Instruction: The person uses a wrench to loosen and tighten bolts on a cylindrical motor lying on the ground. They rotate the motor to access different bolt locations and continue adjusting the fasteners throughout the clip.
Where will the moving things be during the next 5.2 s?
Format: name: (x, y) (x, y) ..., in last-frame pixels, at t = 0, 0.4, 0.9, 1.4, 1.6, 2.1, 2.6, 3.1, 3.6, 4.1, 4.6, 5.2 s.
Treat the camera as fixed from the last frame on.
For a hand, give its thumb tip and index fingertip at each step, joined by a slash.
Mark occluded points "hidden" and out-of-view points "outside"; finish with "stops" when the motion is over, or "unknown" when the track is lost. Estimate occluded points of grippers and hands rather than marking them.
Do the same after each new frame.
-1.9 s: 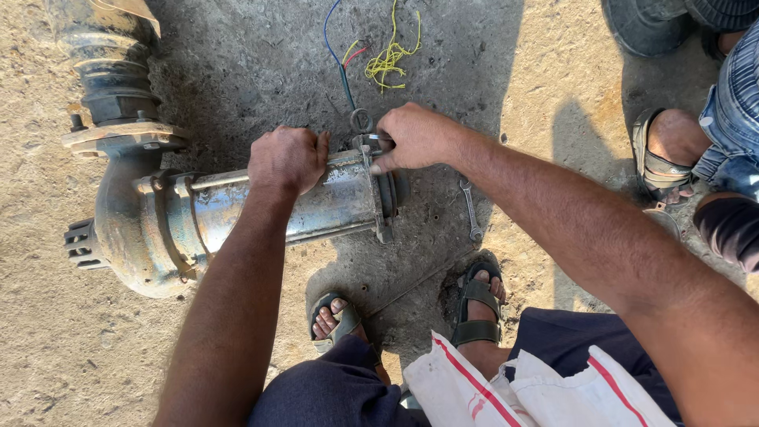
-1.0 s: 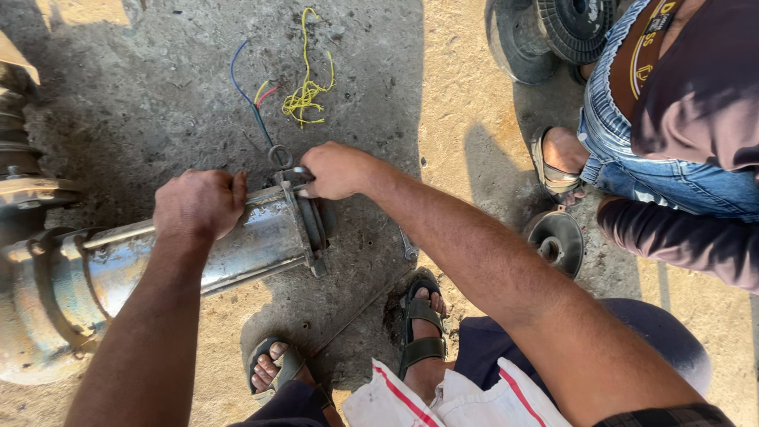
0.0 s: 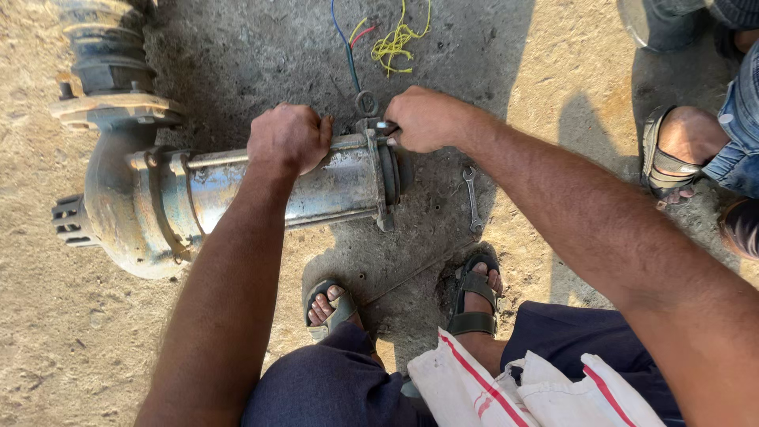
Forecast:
small steel open-end wrench: (384, 126) (395, 116) (412, 101) (418, 113) (407, 120) (439, 141) (439, 212) (414, 240) (419, 212) (399, 204) (396, 202) (394, 199)
left hand: (333, 119)/(316, 140) (330, 116)/(309, 140) (329, 117)/(310, 141) (329, 118)/(309, 142) (330, 118)/(310, 142) (331, 112)/(306, 133) (355, 238)/(334, 158) (355, 234)/(332, 153) (351, 233)/(328, 158) (352, 229)/(329, 152) (339, 220)/(316, 144) (321, 222)/(302, 190)
right hand: (400, 143)/(402, 137) (392, 144)/(398, 137) (391, 130)/(396, 124) (396, 126)/(406, 136) (392, 139)/(394, 134) (422, 154)/(422, 154) (442, 200)/(435, 207) (412, 248)/(413, 242) (414, 219)/(415, 220) (381, 208)/(380, 217) (372, 200)/(372, 215) (374, 198)/(371, 215)

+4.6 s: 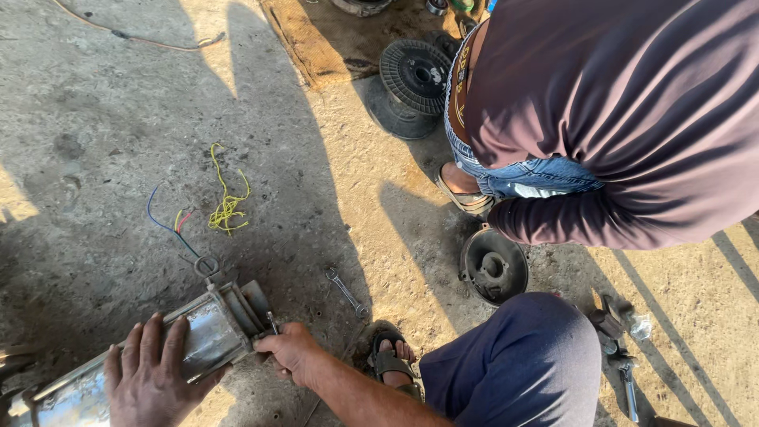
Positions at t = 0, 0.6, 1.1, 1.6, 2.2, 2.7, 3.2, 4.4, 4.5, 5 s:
small steel open-end wrench: (275, 327) (272, 326) (278, 331) (293, 323) (283, 324) (289, 319) (281, 325) (289, 324) (284, 322) (280, 314)
left hand: (223, 370)/(178, 318) (209, 379)/(180, 360) (178, 400)/(170, 394) (185, 399)/(181, 396) (186, 399)/(176, 400) (188, 402)/(182, 402) (182, 403)/(176, 409) (177, 411)/(170, 406) outside/(150, 415) (203, 376)/(219, 374)
right hand: (252, 337)/(259, 349) (252, 334)/(258, 350) (257, 340)/(263, 349) (272, 343)/(280, 345) (267, 330)/(278, 341) (279, 335)/(287, 346) (263, 333)/(274, 348) (270, 340)/(276, 346) (270, 336)/(278, 345) (264, 327)/(274, 339)

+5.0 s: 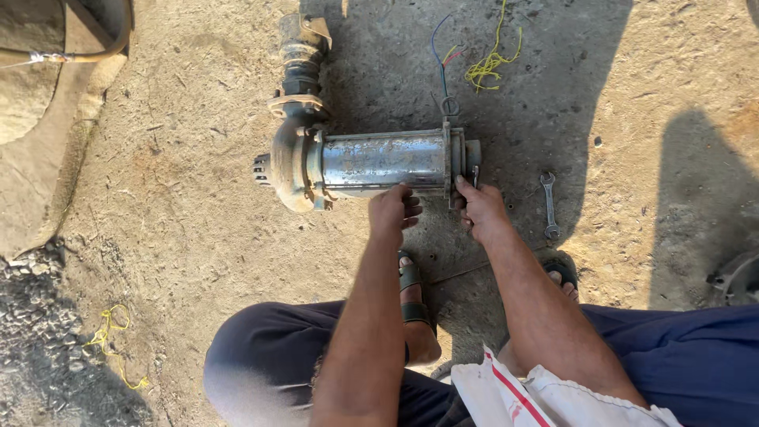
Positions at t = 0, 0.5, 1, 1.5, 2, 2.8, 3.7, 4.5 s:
small steel open-end wrench: (477, 180) (470, 188) (478, 190) (475, 187) (477, 195) (481, 188) (478, 194) (456, 188)
left hand: (403, 185)/(411, 193) (397, 191)/(402, 197) (395, 193)/(398, 201) (394, 192)/(400, 199) (394, 192)/(400, 198) (396, 192)/(402, 198) (395, 192)/(400, 197) (381, 193)/(390, 196)
right hand: (459, 182)/(460, 197) (456, 189)/(458, 198) (458, 191)/(461, 203) (456, 192)/(461, 203) (456, 194)/(462, 204) (458, 193)/(462, 201) (457, 193)/(462, 202) (444, 193)/(447, 196)

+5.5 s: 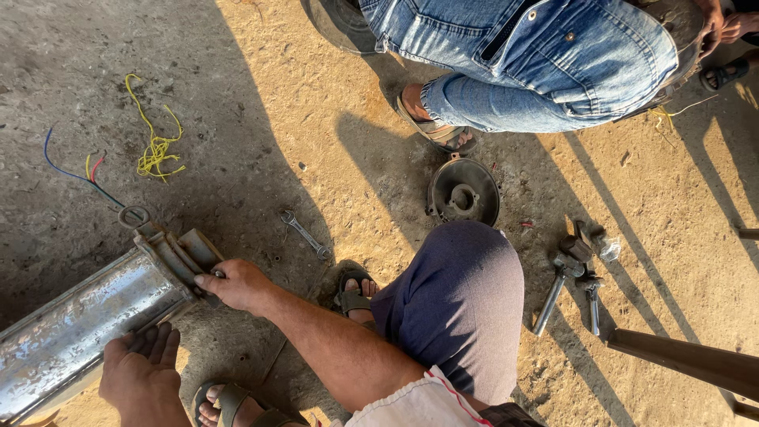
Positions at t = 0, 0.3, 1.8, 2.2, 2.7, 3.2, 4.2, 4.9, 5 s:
small steel open-end wrench: (218, 274) (223, 274) (224, 273) (224, 267) (236, 266) stops
left hand: (122, 339)/(138, 329) (123, 336)/(140, 329) (126, 337)/(141, 328) (133, 329)/(146, 323) (138, 323)/(155, 317) (134, 325)/(154, 319) stops
right hand: (200, 283)/(212, 289) (203, 282)/(214, 289) (202, 278)/(213, 289) (205, 276)/(218, 288) (216, 279)/(221, 281) (218, 272)/(226, 278) (213, 279)/(216, 273) stops

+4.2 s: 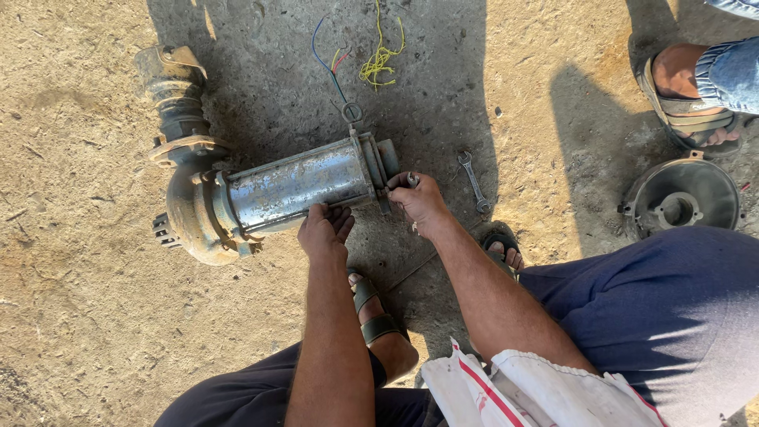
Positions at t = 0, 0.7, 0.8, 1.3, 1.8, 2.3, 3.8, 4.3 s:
small steel open-end wrench: (412, 185) (409, 186) (411, 186) (414, 182) (409, 182) (409, 185) (403, 218) (405, 217)

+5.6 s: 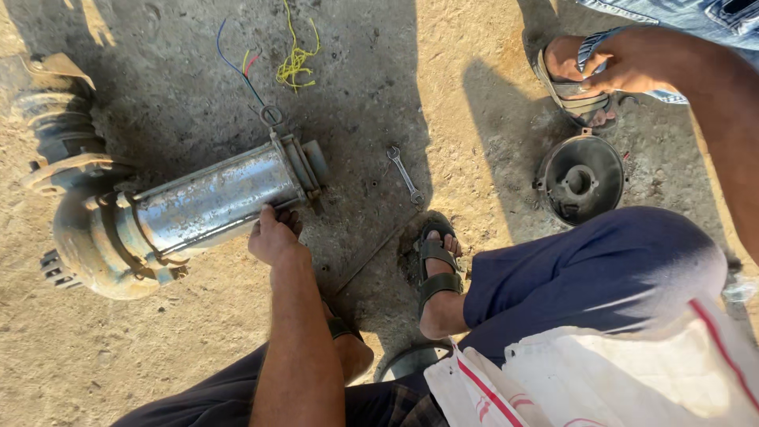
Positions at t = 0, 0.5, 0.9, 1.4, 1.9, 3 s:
right hand: (585, 92)/(589, 81) (633, 192)/(650, 184) (480, 111)/(484, 97) (308, 187)/(320, 207) (312, 190)/(319, 201) (315, 208)/(319, 207)

